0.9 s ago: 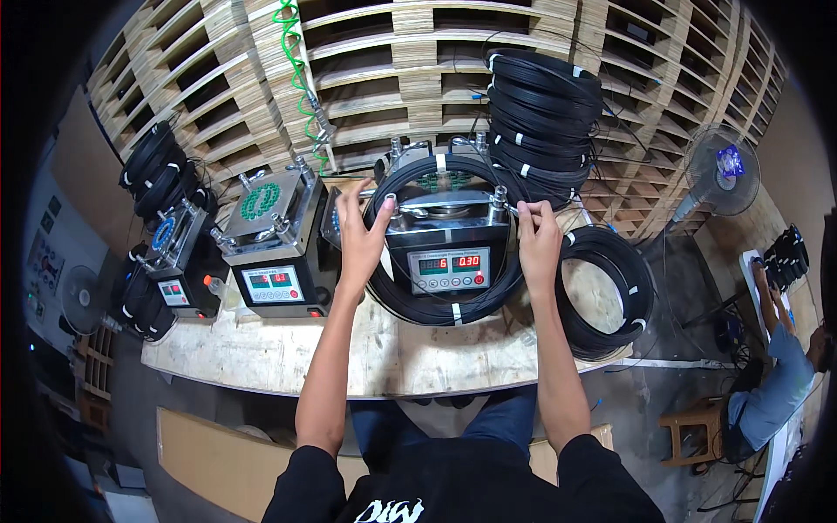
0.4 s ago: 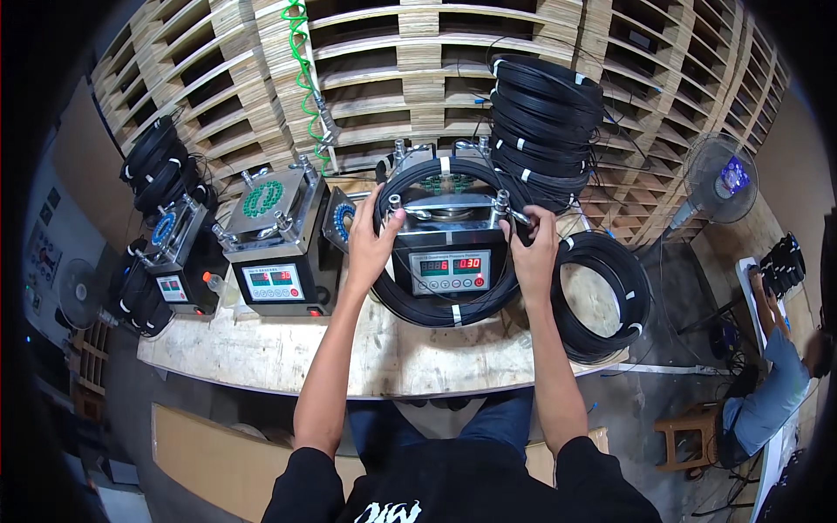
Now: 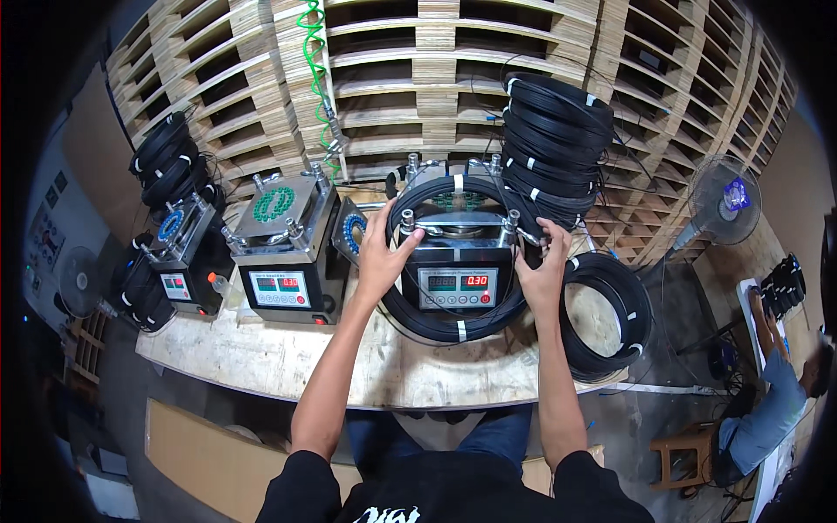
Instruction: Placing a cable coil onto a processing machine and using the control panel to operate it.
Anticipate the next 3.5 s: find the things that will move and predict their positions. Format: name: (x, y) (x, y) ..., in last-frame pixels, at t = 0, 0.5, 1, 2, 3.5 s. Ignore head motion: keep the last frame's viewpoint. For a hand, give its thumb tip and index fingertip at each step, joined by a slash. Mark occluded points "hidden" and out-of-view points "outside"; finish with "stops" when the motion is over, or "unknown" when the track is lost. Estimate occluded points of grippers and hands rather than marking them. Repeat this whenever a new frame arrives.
left hand: (421, 232)/(394, 200) (427, 237)/(394, 200) (412, 230)/(390, 200) (447, 179)/(440, 175) (449, 154)/(445, 159)
right hand: (518, 241)/(537, 227) (496, 247)/(499, 232) (495, 153)/(487, 139) (474, 175)/(479, 170) (476, 161)/(480, 157)

